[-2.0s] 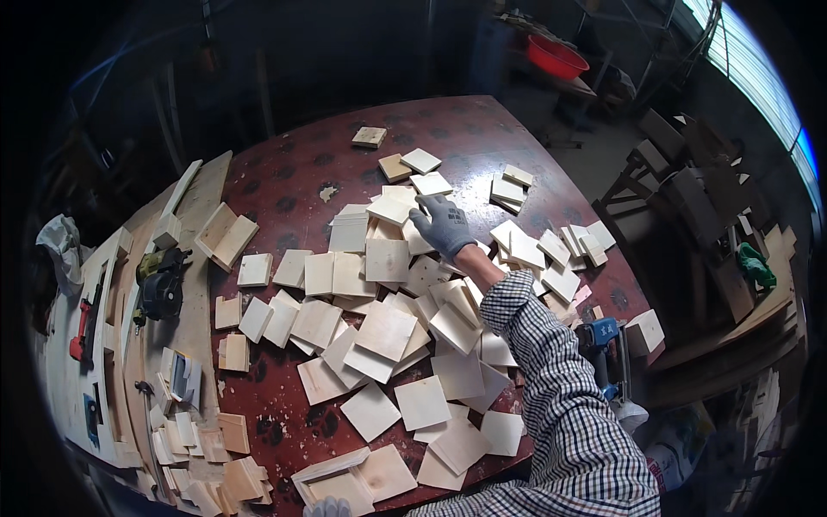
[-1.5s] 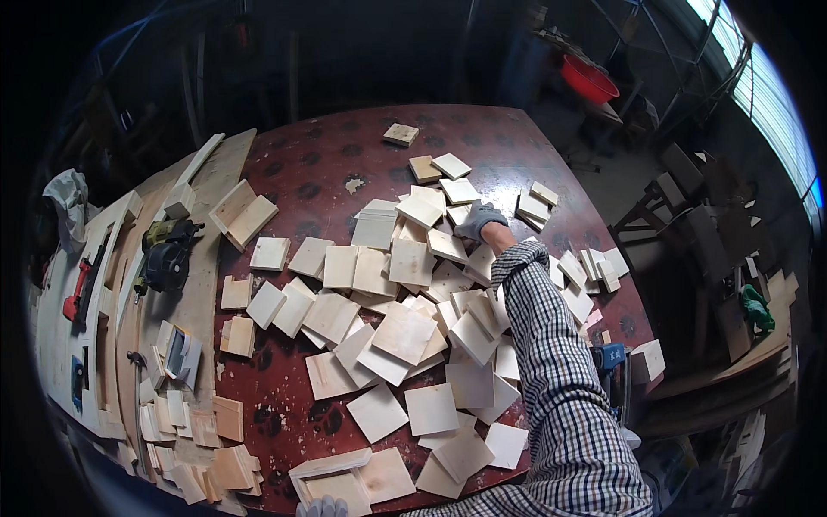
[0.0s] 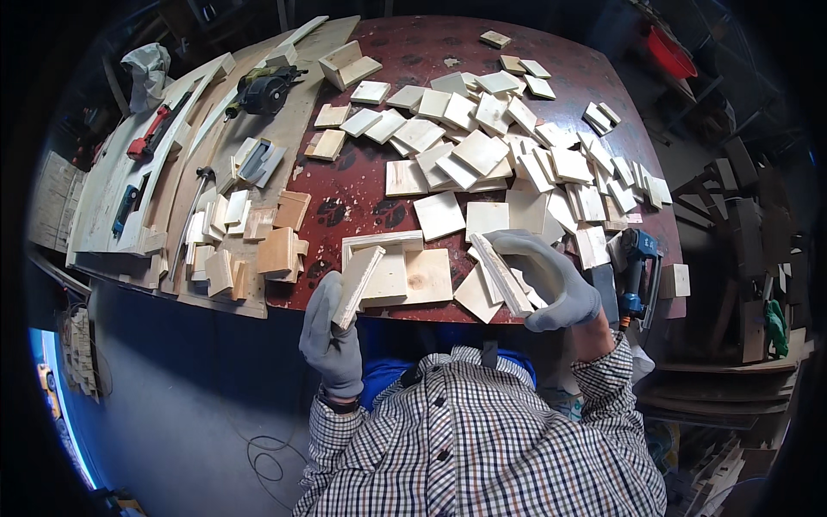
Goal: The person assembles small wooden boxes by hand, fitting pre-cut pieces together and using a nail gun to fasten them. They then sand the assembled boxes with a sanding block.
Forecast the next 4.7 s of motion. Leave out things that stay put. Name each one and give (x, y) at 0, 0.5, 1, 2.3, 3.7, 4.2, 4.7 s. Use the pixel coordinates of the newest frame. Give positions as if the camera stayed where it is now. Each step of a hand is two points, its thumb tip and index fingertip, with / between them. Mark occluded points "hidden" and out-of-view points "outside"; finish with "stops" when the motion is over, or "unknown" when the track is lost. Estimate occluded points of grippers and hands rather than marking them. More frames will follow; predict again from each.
square plywood piece with reddish streak: (358, 284) (297, 291) (316, 301) (379, 272) stops
pale square plywood piece: (501, 274) (420, 275) (418, 277) (507, 264) (511, 268) (497, 265) (496, 265)
left hand: (345, 305)/(333, 283) (298, 323)/(290, 299) (317, 331)/(309, 316) (394, 297)/(364, 260) (355, 263)/(348, 256) (372, 304)/(354, 261) (376, 304)/(352, 261)
right hand: (529, 329)/(492, 243) (444, 305)/(426, 252) (402, 295)/(403, 258) (530, 275)/(537, 249) (532, 277)/(539, 253) (518, 269)/(528, 243) (400, 297)/(411, 258)

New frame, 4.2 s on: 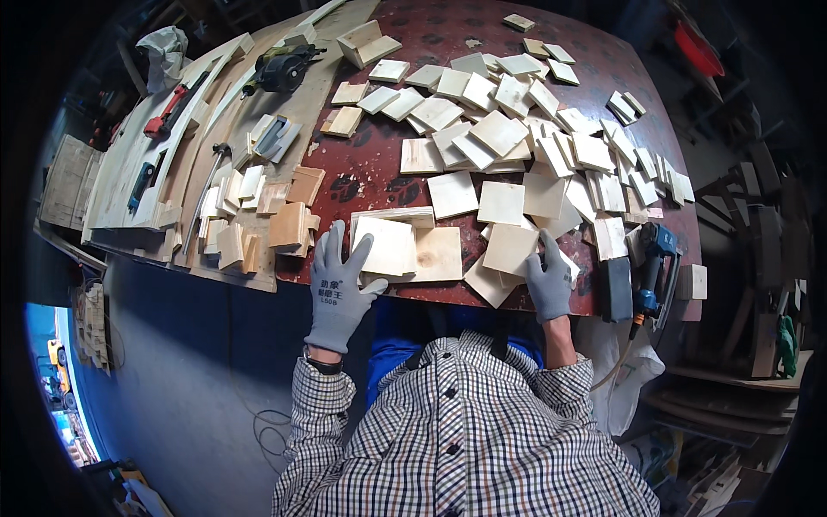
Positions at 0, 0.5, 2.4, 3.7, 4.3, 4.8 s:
square plywood piece with small knots: (454, 194) (454, 194) (451, 189) (385, 237) (379, 241) (380, 242)
left hand: (381, 282)/(364, 237) (385, 282)/(363, 237) (371, 274)/(361, 238) (375, 272)/(342, 234) (363, 276)/(355, 234) (361, 277)/(354, 235)
right hand: (532, 255)/(543, 229) (409, 275)/(422, 237) (459, 208)/(450, 180) (404, 237)/(412, 194) (398, 272)/(390, 230) (397, 282)/(417, 234)

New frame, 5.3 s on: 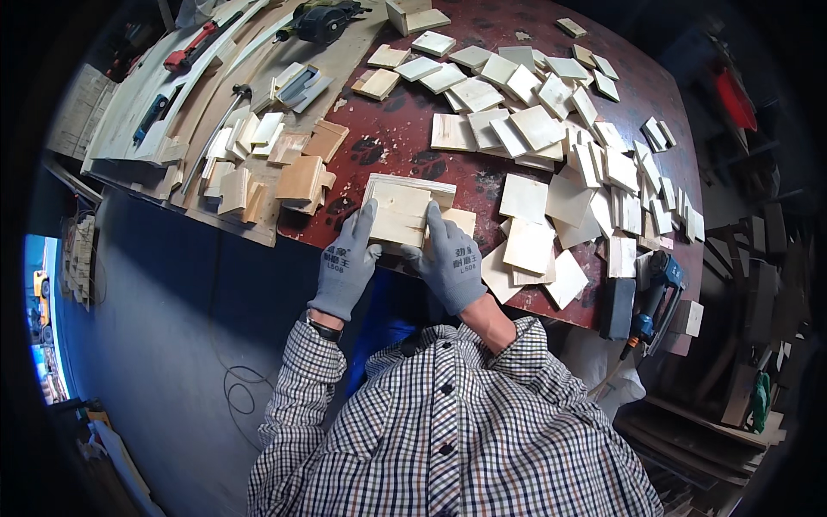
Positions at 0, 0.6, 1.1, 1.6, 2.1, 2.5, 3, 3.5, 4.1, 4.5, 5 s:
left hand: (370, 247)/(373, 200) (391, 244)/(380, 205) (405, 256)/(389, 185) (393, 249)/(392, 189) (399, 252)/(388, 188) (398, 255)/(387, 191) (391, 259)/(384, 196) (400, 251)/(372, 186) (396, 244)/(370, 184) (390, 243)/(366, 185) (387, 247)/(365, 192)
right hand: (405, 249)/(435, 202) (410, 252)/(438, 201) (445, 259)/(459, 222) (443, 266)/(451, 239) (440, 268)/(450, 241) (441, 270)/(453, 243) (408, 261)/(422, 232) (415, 265)/(427, 237) (410, 262)/(419, 238) (408, 258)/(417, 236) (402, 259)/(415, 227)

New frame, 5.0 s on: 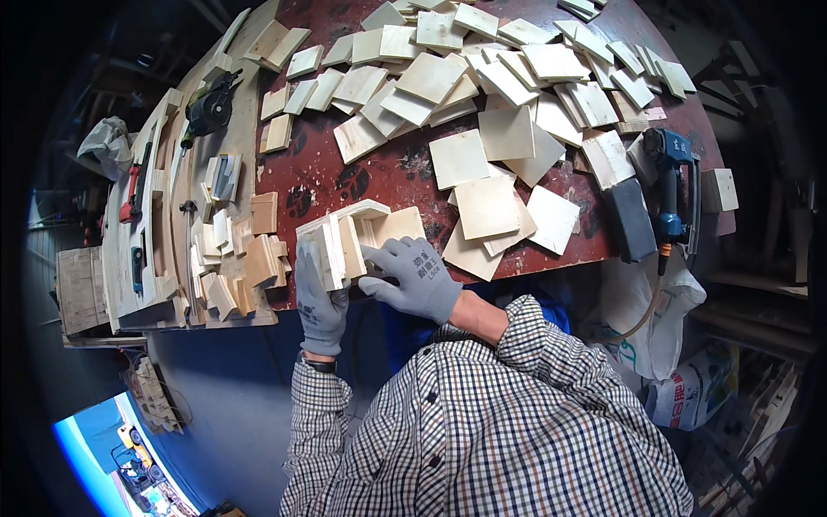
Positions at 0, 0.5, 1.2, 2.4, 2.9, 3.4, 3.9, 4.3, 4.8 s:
square plywood piece with small knots: (336, 249) (336, 251) (333, 248) (308, 267) (441, 269) (479, 182) (463, 194) stops
left hand: (347, 283)/(306, 246) (349, 283)/(307, 246) (349, 282)/(306, 246) (332, 287)/(294, 251) (428, 298)/(442, 269) (373, 297)/(338, 291) (377, 278)/(347, 275) (367, 270)/(319, 248) (365, 264)/(320, 243)
right hand: (367, 286)/(364, 250) (377, 281)/(372, 244) (372, 277)/(365, 242) (379, 271)/(379, 238) (474, 237)/(433, 246) (485, 169)/(488, 148) (397, 243)/(388, 199) (381, 265)/(379, 212) (377, 266)/(377, 213)

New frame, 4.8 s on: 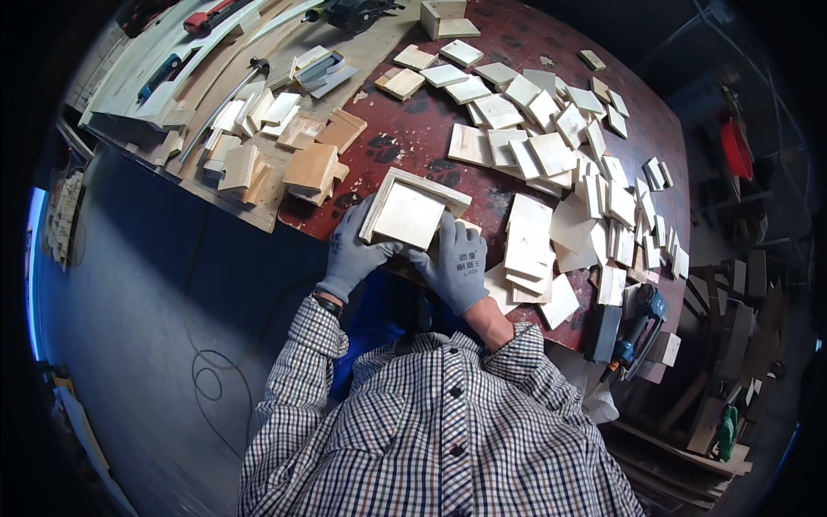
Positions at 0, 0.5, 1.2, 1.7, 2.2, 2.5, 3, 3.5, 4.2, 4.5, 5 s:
square plywood piece with reddish streak: (410, 216) (407, 215) (406, 215) (407, 216) (405, 213) (411, 215) (472, 215) (468, 228) (416, 269) (347, 262) (327, 286)
square wooden piece with centre knot: (593, 195) (593, 195) (593, 195) (593, 195) (593, 195) (593, 195) (593, 195) (593, 195) (593, 195) (590, 188) (577, 141)
left hand: (401, 243)/(373, 196) (404, 240)/(374, 192) (399, 242)/(371, 197) (405, 248)/(374, 199) (398, 243)/(371, 202) (396, 243)/(369, 200) (404, 247)/(369, 198) (394, 245)/(363, 205) (365, 290)/(351, 242) (313, 282)/(313, 260) (302, 313)/(299, 280)
right hand: (411, 252)/(447, 211) (412, 256)/(446, 212) (405, 251)/(443, 211) (406, 253)/(442, 204) (407, 250)/(434, 208) (412, 248)/(424, 218) (500, 241)/(476, 225) (496, 261)/(480, 237) (456, 292)/(434, 271) (534, 172)/(562, 150) (586, 174)/(585, 164)

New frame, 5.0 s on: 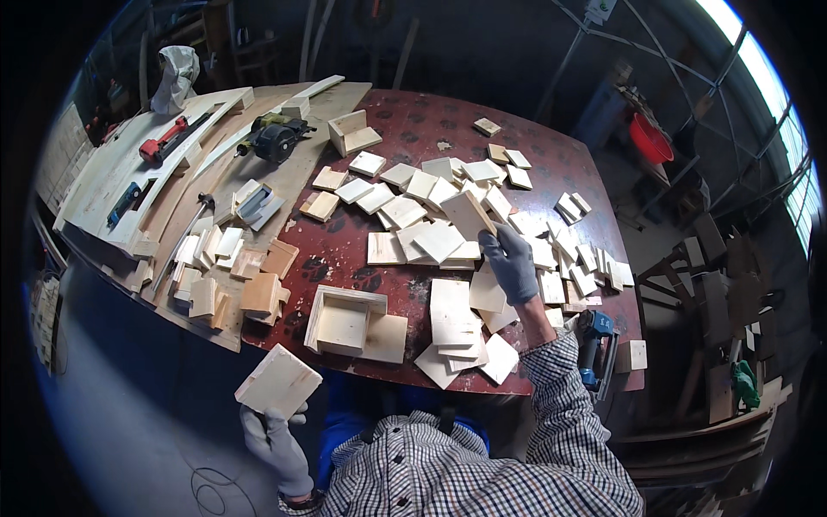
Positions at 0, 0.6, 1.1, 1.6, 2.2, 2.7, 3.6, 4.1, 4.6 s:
square plywood piece with reddish streak: (278, 383) (295, 380) (291, 377) (327, 379) (366, 379) (282, 373) (271, 380) (272, 379) (259, 400)
square wooden piece with centre knot: (469, 215) (481, 295) (438, 331) (440, 349) (405, 401) (492, 212) (470, 193) hidden hidden
left hand: (266, 407)/(262, 384) (283, 405)/(277, 380) (278, 402)/(273, 378) (313, 399)/(298, 377) (341, 401)/(330, 377) (264, 393)/(260, 368) (251, 398)/(252, 378) (254, 396)/(258, 379) (244, 415)/(244, 401)
right hand: (482, 241)/(481, 232) (499, 315)/(485, 290) (485, 335)/(460, 337) (478, 361)/(458, 345) (442, 417)/(416, 386) (494, 227)/(499, 220) (450, 229)/(456, 227) (381, 218)/(388, 195) (358, 188)/(360, 184)

